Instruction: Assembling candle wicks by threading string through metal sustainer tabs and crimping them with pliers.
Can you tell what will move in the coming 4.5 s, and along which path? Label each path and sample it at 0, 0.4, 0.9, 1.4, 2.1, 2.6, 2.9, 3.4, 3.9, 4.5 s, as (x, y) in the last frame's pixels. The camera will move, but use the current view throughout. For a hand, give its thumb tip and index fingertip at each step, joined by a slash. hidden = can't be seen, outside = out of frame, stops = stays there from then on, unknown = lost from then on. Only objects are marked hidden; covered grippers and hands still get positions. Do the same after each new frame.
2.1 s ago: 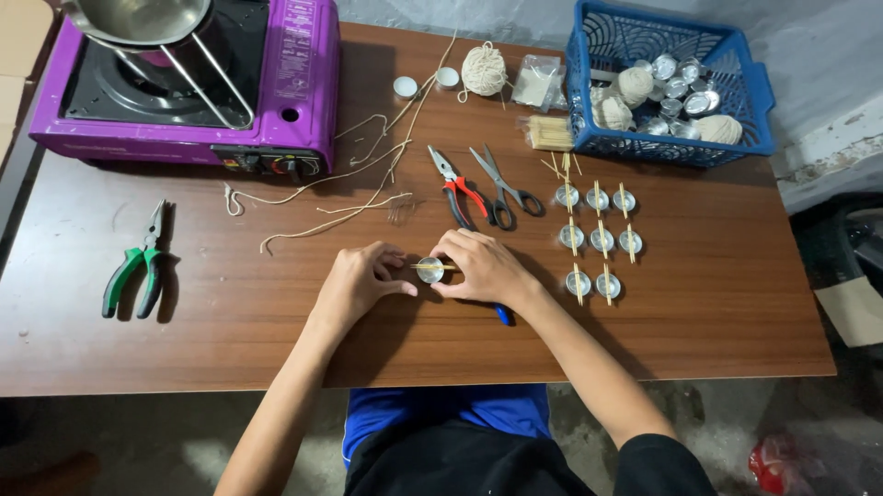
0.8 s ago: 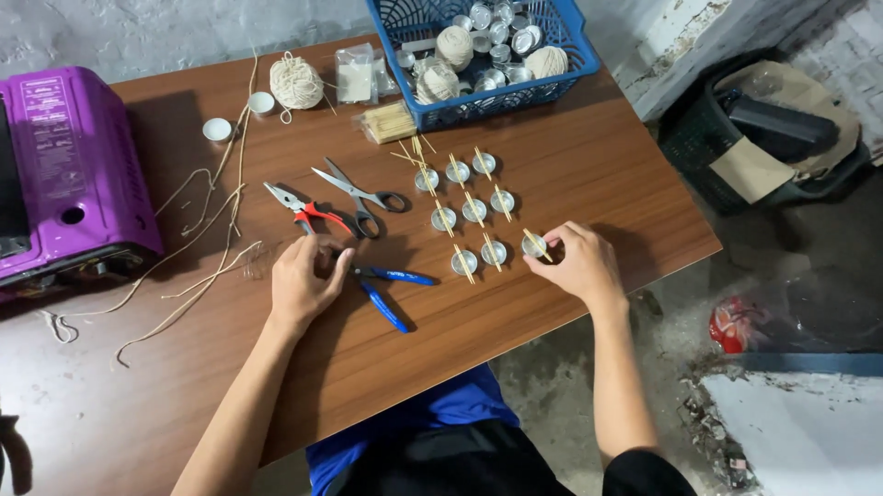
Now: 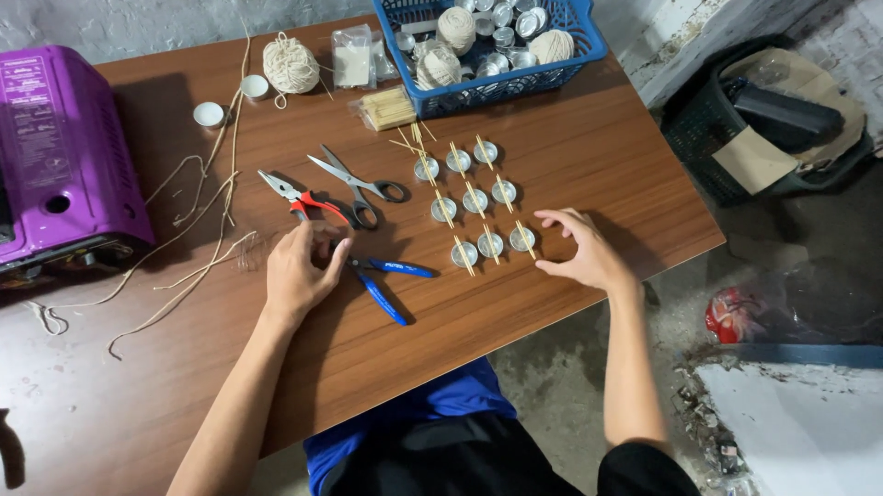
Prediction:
empty metal tealight cup: hidden hidden hidden hidden hidden hidden hidden (515, 8) (393, 87) (306, 241)
left hand: (349, 244)/(334, 236) (348, 244)/(332, 237) (350, 245)/(328, 245) (348, 247)/(331, 238) (388, 206)/(381, 199) (423, 112)/(425, 98) (429, 113)/(428, 103) (431, 115)/(428, 104) (354, 148)/(342, 102) (320, 260)/(293, 243)
right hand: (541, 271)/(539, 219) (532, 273)/(522, 222) (528, 274)/(521, 227) (525, 274)/(522, 219) (533, 119)/(534, 105) (519, 34)/(518, 23) (513, 20)/(519, 11) (514, 13)/(514, 5) (403, 98)/(398, 65) (316, 259)/(304, 219)

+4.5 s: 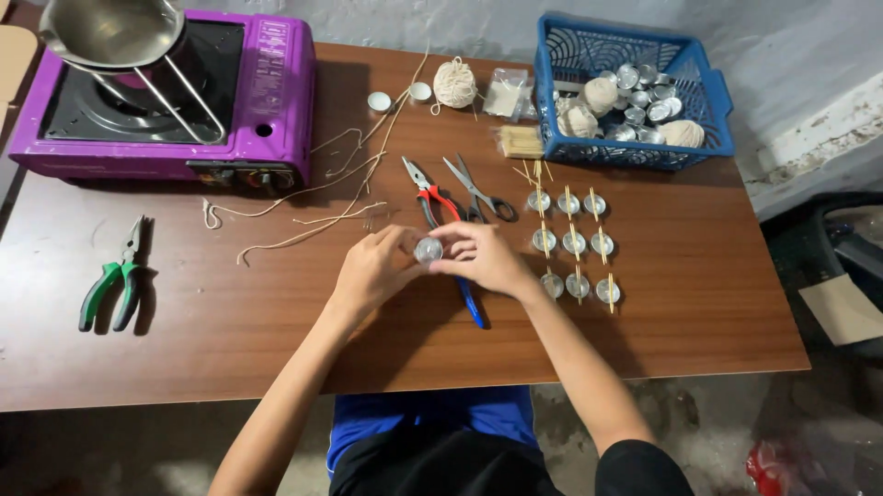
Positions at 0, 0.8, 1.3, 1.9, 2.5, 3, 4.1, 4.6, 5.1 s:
empty metal tealight cup: (429, 251) (413, 295) stops
black-handled scissors: (476, 193) (476, 193) (468, 206) (475, 208) (462, 217) (431, 242) (429, 242) (431, 243) (481, 205)
short length of cream wick string: (341, 218) (356, 227) (357, 221) (378, 221) (381, 219) (387, 224) (386, 227) (385, 225) (336, 219)
left hand: (426, 271)/(411, 249) (365, 230)/(359, 223) (372, 226)/(373, 213) (406, 220)/(405, 218) (406, 216)/(404, 216) (413, 223)/(410, 225) (410, 230)/(407, 230) (410, 224)/(409, 224) (354, 214)/(352, 205)
right hand: (431, 268)/(429, 231) (437, 281)/(435, 251) (464, 238)/(467, 224) (486, 241)/(491, 217) (459, 241)/(457, 229) (424, 272)/(426, 263) (428, 275)/(431, 274) (427, 274)/(428, 271) (477, 236)/(487, 223)

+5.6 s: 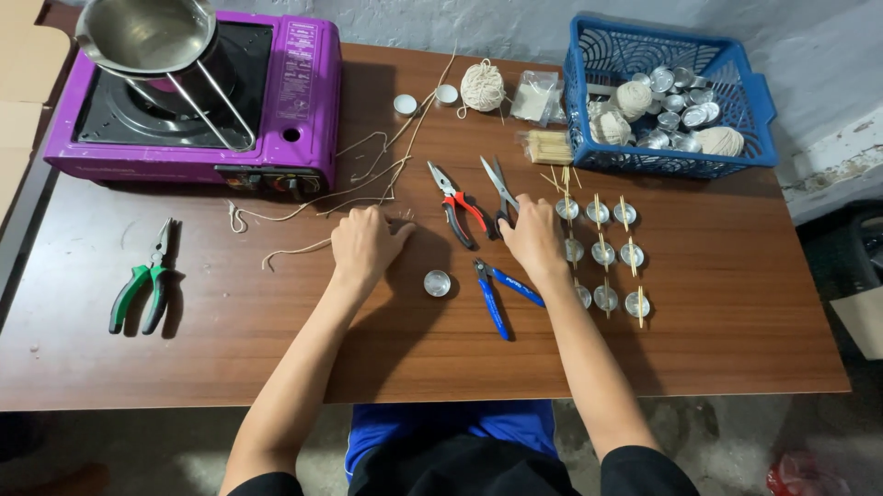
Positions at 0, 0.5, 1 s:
left hand: (409, 230)/(383, 229) (426, 216)/(420, 214) (431, 220)/(433, 206)
right hand: (502, 226)/(516, 210) (435, 221)/(445, 205) (454, 205)/(454, 199)

